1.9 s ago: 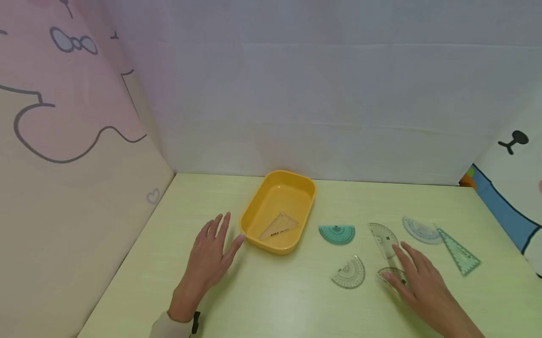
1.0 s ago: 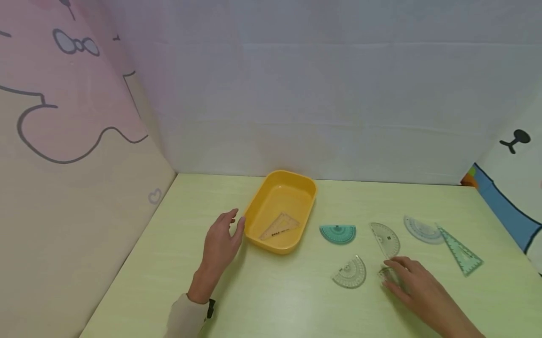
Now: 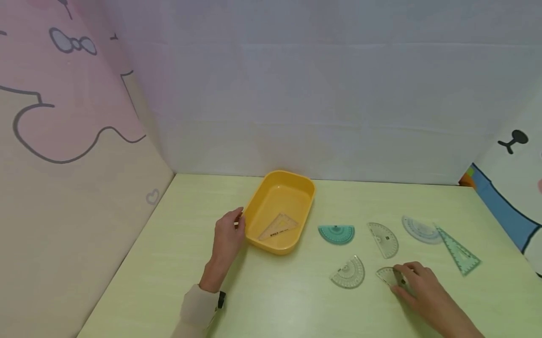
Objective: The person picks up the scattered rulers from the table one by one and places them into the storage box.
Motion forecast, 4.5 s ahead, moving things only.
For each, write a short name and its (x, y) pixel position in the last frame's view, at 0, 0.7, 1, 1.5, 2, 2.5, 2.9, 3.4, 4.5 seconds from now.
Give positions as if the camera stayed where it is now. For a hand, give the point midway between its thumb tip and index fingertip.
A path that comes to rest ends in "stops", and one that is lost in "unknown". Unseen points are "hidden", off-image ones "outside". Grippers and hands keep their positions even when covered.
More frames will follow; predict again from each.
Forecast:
yellow plastic storage box: (279, 212) (278, 212) (278, 213) (277, 217) (276, 220) (274, 223) stops
left hand: (242, 213) (245, 211) (244, 212) (241, 218) (240, 224) (239, 228) (239, 231) stops

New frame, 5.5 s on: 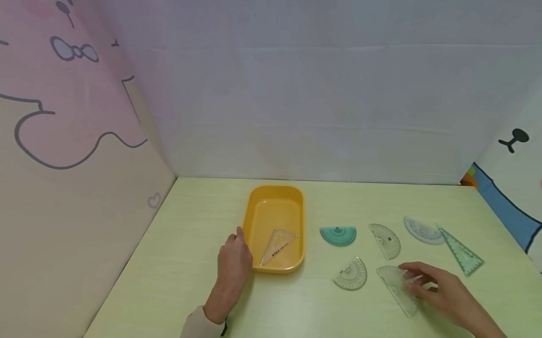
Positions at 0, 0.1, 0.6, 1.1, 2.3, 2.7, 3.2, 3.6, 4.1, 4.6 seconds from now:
clear plastic protractor: (399, 287) (398, 286) (393, 272) (388, 262) (362, 243) (355, 240) (345, 235) (335, 232) (321, 227) (310, 228)
right hand: (401, 277) (400, 275) (397, 260) (392, 250) (366, 234) (360, 232) (350, 228) (339, 224) (325, 221) (313, 220)

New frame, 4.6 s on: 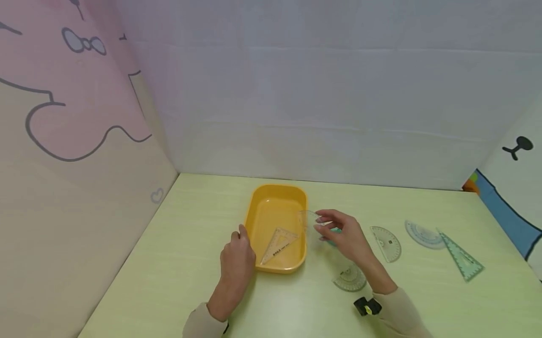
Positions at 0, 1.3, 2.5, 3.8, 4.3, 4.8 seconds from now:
clear plastic protractor: (312, 228) (286, 228) (267, 239) (265, 250) stops
right hand: (315, 220) (289, 220) (269, 231) (268, 242) stops

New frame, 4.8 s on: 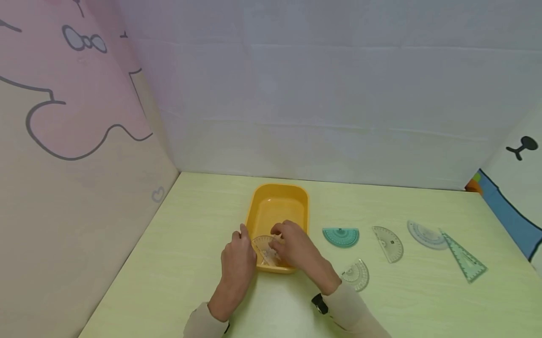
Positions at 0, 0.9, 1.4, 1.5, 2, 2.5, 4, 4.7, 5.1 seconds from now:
right hand: (269, 239) (295, 226) (309, 220) (313, 220) (325, 218) (333, 220) (336, 238) stops

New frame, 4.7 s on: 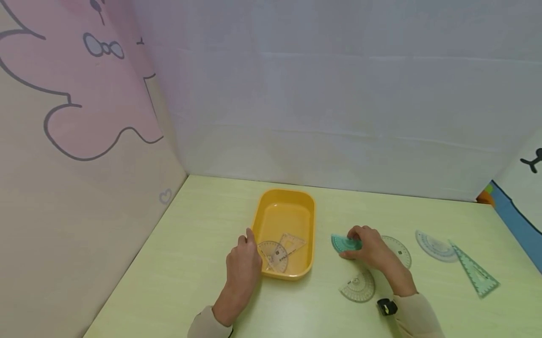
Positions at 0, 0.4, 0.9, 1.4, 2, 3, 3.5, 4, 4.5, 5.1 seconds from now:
teal protractor: (347, 244) (347, 245) (347, 245) (348, 247) (349, 249) (348, 246) (348, 237) (347, 231) (342, 227) (332, 226)
right hand: (343, 247) (343, 247) (343, 247) (344, 246) (346, 243) (345, 239) (348, 229) (347, 223) (344, 219) (332, 218)

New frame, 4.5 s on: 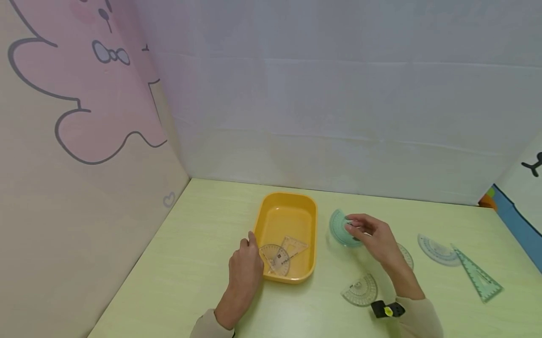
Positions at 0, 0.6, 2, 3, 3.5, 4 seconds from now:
teal protractor: (344, 228) (334, 227) (301, 228) (285, 232) (281, 237) (280, 241)
right hand: (345, 222) (333, 221) (301, 223) (284, 227) (280, 231) (279, 234)

